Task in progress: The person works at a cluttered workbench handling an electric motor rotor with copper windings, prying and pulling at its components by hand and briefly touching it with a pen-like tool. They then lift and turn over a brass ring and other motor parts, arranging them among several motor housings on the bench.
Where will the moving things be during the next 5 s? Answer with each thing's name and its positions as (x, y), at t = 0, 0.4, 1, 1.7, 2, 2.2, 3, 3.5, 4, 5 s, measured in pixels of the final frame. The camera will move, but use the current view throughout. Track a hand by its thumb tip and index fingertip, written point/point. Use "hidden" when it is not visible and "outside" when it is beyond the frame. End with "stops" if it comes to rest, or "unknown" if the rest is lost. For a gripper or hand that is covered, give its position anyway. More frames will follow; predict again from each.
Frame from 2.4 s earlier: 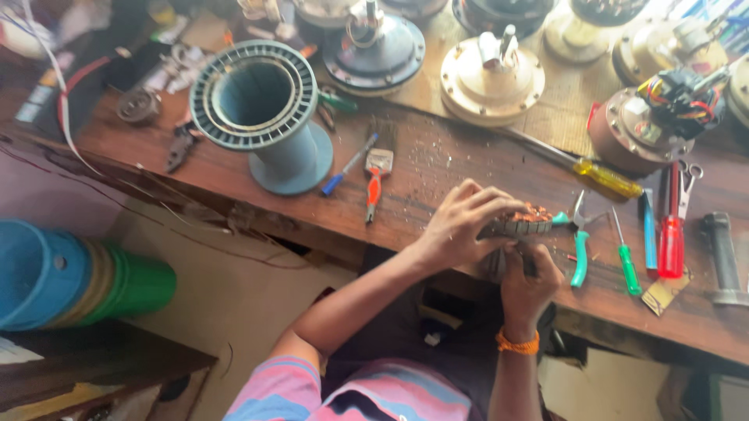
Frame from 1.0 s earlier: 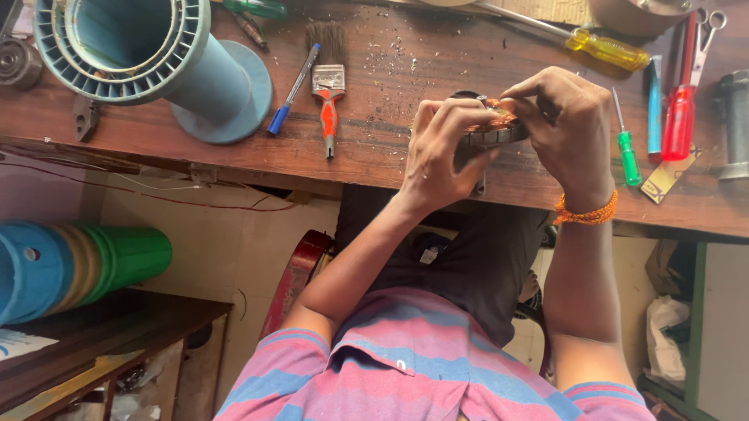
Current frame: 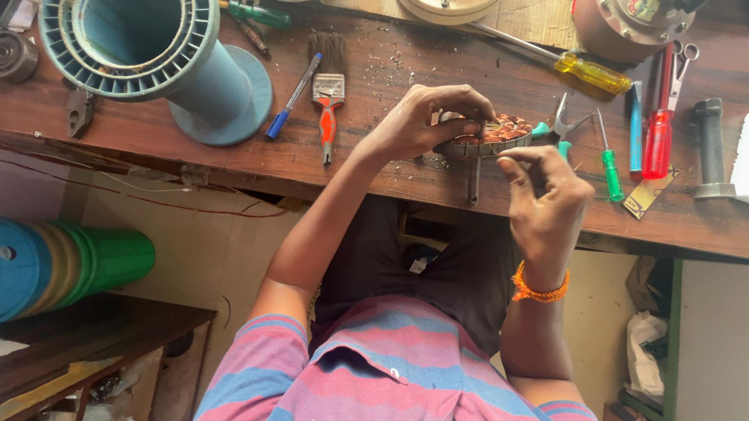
left hand: (476, 129)/(489, 113) (479, 153)/(495, 120) (487, 164)/(493, 133) (489, 163)/(493, 132) (492, 124)/(458, 46) (493, 126)/(477, 37) (475, 138)/(495, 48) (491, 164)/(495, 131) (482, 163)/(488, 132) (470, 124)/(493, 101)
right hand: (503, 157)/(511, 153) (479, 185)/(475, 176) (511, 153)/(515, 145) (508, 122)/(508, 116) (500, 110)/(514, 109) (497, 115)/(525, 117) (471, 168)/(479, 175) (501, 175)/(510, 177) (505, 129)/(511, 126) (475, 164)/(481, 160)

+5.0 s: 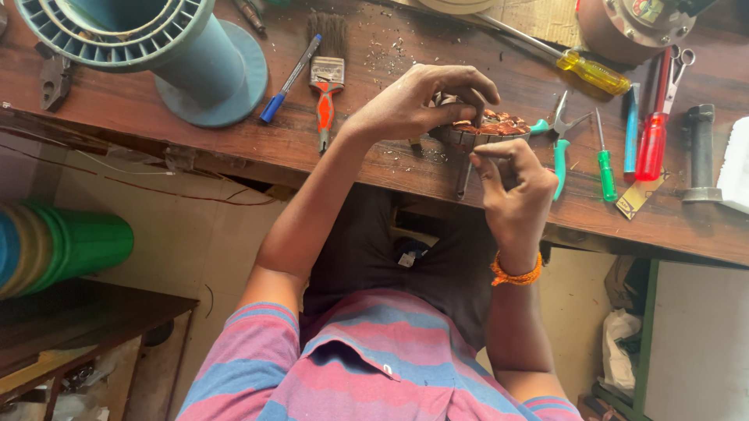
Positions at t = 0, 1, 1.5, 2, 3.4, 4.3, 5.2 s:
blue ballpoint pen: (293, 77) (293, 77) (293, 77) (293, 77) (293, 77) (293, 77) (435, 207)
left hand: (472, 116)/(497, 93) (488, 156)/(488, 88) (474, 125)/(493, 59) (474, 162)/(509, 100) (477, 123)/(487, 51) (477, 166)/(500, 134) (416, 218)/(419, 209)
right hand: (474, 156)/(481, 153) (507, 106)/(514, 100) (494, 130)/(508, 131) (470, 179)/(477, 180) (482, 142)/(495, 142) (513, 221)/(515, 224) (475, 274)/(463, 242)

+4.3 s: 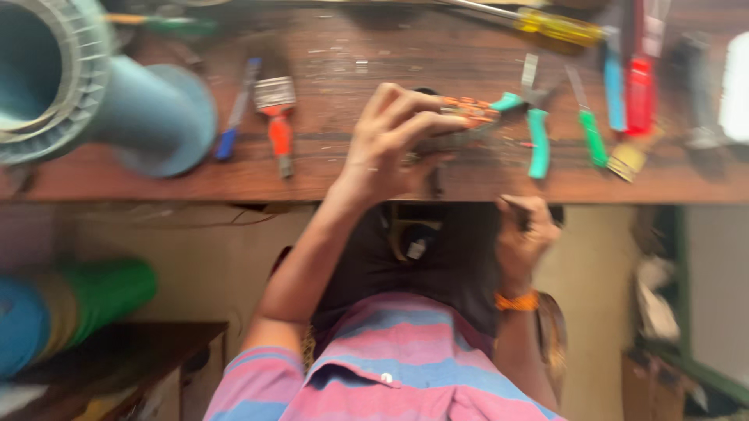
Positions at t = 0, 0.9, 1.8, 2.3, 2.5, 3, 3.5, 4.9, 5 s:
copper-wound motor rotor: (454, 122) (437, 117) stops
blue ballpoint pen: (239, 109) (411, 209) (488, 191) (551, 176) (549, 150) (542, 142) (538, 141) (452, 217) (443, 208)
left hand: (447, 156)/(460, 121) (392, 225)/(392, 216) (416, 299)/(417, 279) (372, 220)/(349, 218) (434, 158)/(425, 124) (449, 146)/(443, 118) (450, 145)/(442, 120) (334, 201)/(392, 219) (341, 202)/(394, 225)
right hand: (505, 200)/(508, 202) (474, 263)/(459, 229) (589, 367)/(573, 330) (489, 171)/(502, 142) (473, 147)/(484, 129) (463, 142)/(469, 128) (464, 144)/(470, 130) (415, 218)/(411, 203) (406, 216)/(400, 203)

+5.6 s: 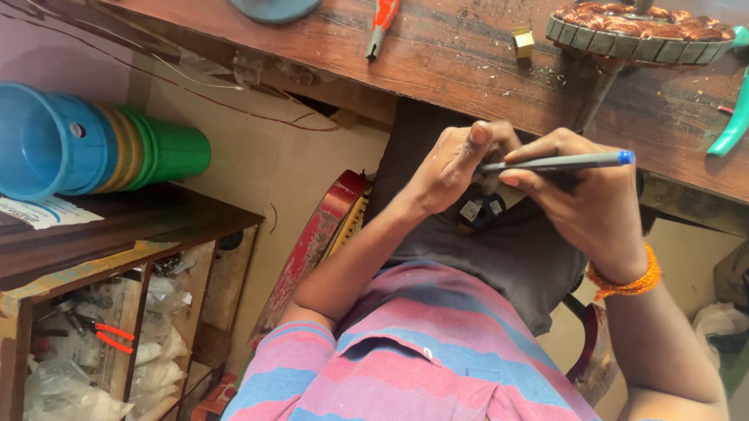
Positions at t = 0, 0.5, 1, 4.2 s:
blue ballpoint pen: (557, 163) (517, 175) hidden outside
left hand: (477, 132)/(511, 164) (484, 142)/(501, 107) outside unknown
right hand: (504, 176)/(514, 160) (465, 195)/(476, 170) (478, 219)/(473, 209) (679, 225)/(698, 223)

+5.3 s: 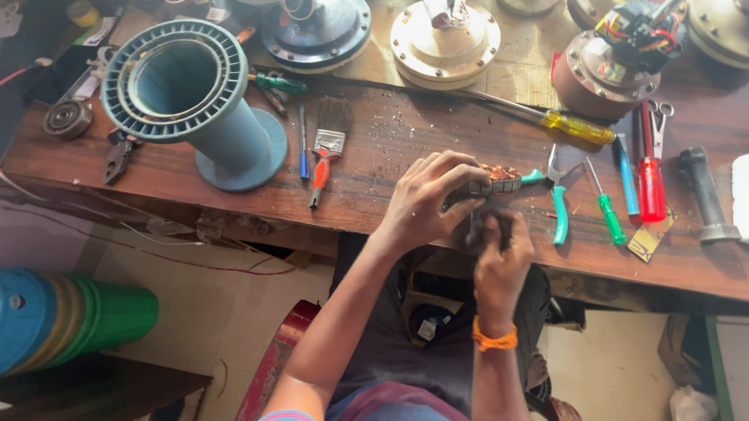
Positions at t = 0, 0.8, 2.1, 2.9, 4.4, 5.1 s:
left hand: (478, 204)/(485, 175) (479, 202)/(486, 168) (471, 170)/(478, 163) (482, 201)/(480, 169) (480, 170)/(489, 148) (486, 202)/(488, 172)
right hand: (489, 218)/(487, 216) (517, 160)/(510, 157) (480, 209)/(480, 196) (522, 199)/(521, 190) (473, 207)/(477, 202) (513, 186)/(516, 178)

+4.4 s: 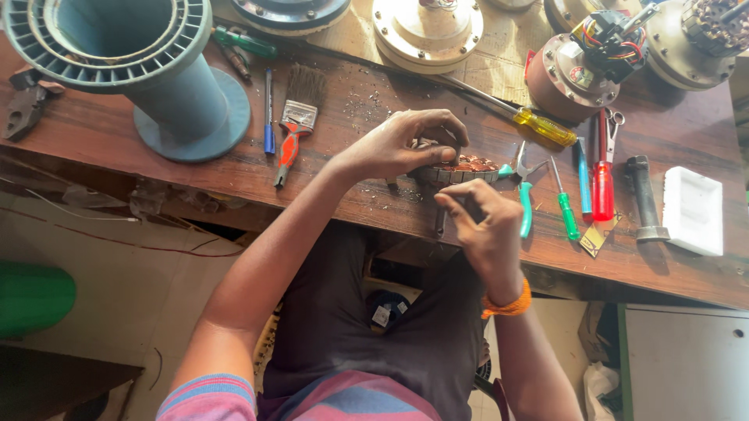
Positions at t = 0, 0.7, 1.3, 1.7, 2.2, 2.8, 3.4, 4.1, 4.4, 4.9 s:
left hand: (457, 161)/(466, 139) (459, 193)/(465, 163) (467, 141)/(454, 83) (454, 163)/(467, 140) (456, 196)/(470, 164) (457, 195)/(467, 166) (468, 190)/(467, 163) (459, 193)/(468, 161) (459, 191)/(466, 161) (456, 188)/(458, 162)
right hand: (445, 197)/(450, 192) (486, 179)/(490, 172) (474, 135)/(485, 128) (448, 202)/(460, 196) (491, 198)/(497, 188) (475, 155)/(474, 150) (480, 197)/(483, 188) (497, 196)/(495, 189) (482, 181)/(483, 172) (472, 147)/(470, 148)

